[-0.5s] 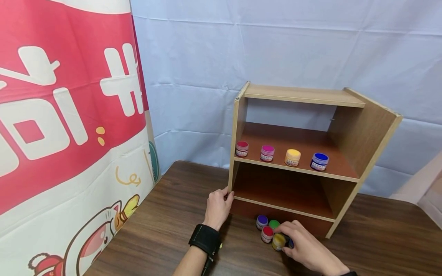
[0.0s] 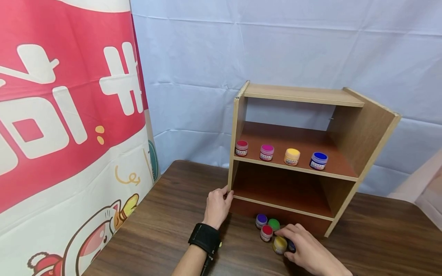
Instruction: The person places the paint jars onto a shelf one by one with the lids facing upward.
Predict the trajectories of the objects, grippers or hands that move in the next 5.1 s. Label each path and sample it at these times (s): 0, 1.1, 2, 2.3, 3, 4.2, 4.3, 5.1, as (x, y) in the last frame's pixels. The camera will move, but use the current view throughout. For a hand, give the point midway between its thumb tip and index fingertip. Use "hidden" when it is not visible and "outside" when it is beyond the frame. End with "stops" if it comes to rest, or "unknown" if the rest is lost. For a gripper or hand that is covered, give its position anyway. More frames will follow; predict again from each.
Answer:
yellow paint jar: (280, 245) (281, 245) (284, 235) (294, 223) (342, 183) (345, 167) stops
right hand: (283, 244) (282, 248) (285, 234) (296, 221) (346, 184) (350, 168) stops

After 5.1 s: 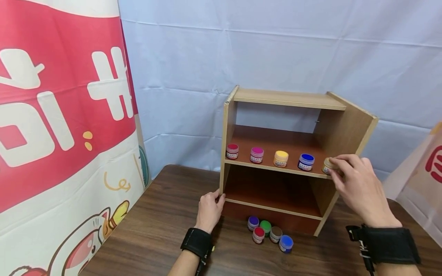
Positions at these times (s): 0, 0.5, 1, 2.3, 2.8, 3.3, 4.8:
red paint jar: (258, 235) (258, 235) (258, 235) (256, 237) (255, 238) (255, 237) (234, 193)
right hand: (335, 167) (335, 166) (317, 179) (259, 236) (258, 238) (257, 237) (239, 193)

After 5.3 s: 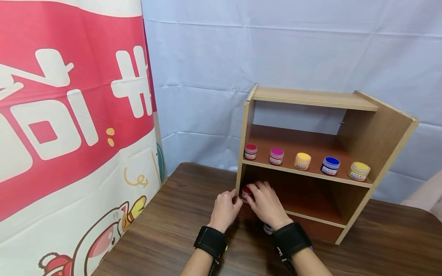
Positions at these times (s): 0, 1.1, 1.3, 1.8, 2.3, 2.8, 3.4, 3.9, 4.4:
purple paint jar: (268, 229) (268, 229) (268, 229) (268, 229) (268, 229) (269, 226) (268, 226) (263, 231) (260, 239)
right hand: (252, 192) (249, 190) (249, 191) (258, 191) (267, 205) (274, 219) (272, 224) (266, 227) (262, 238)

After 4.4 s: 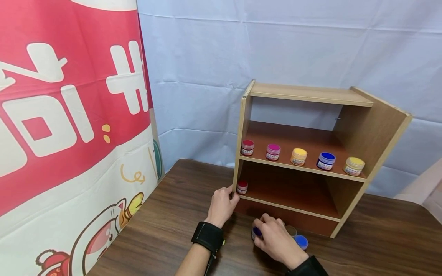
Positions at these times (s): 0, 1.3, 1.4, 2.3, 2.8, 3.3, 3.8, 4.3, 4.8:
purple paint jar: (257, 234) (256, 231) (256, 228) (263, 206) (263, 198) (263, 195) stops
right hand: (259, 232) (257, 230) (258, 228) (264, 204) (265, 196) stops

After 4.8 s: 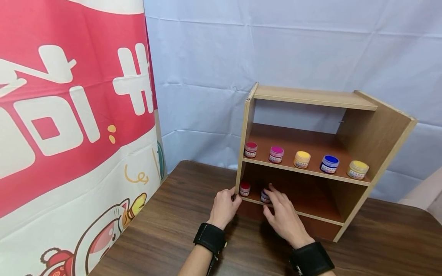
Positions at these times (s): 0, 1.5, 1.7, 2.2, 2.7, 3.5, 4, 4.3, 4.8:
brown paint jar: (293, 236) (293, 236) (291, 237) (292, 237) (292, 237) (292, 237) (293, 235) (293, 232) (293, 224)
right hand: (269, 198) (294, 222) (293, 227) (292, 233) (293, 235) (292, 235) (293, 232) (294, 230) (294, 223)

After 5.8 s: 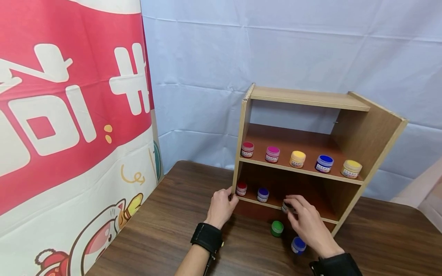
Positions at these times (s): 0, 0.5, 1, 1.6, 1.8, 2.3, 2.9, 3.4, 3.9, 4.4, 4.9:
right hand: (290, 205) (290, 201) (290, 201) (290, 199) (290, 199) (289, 199) (292, 198) (298, 209) (297, 234) (297, 238) (297, 241)

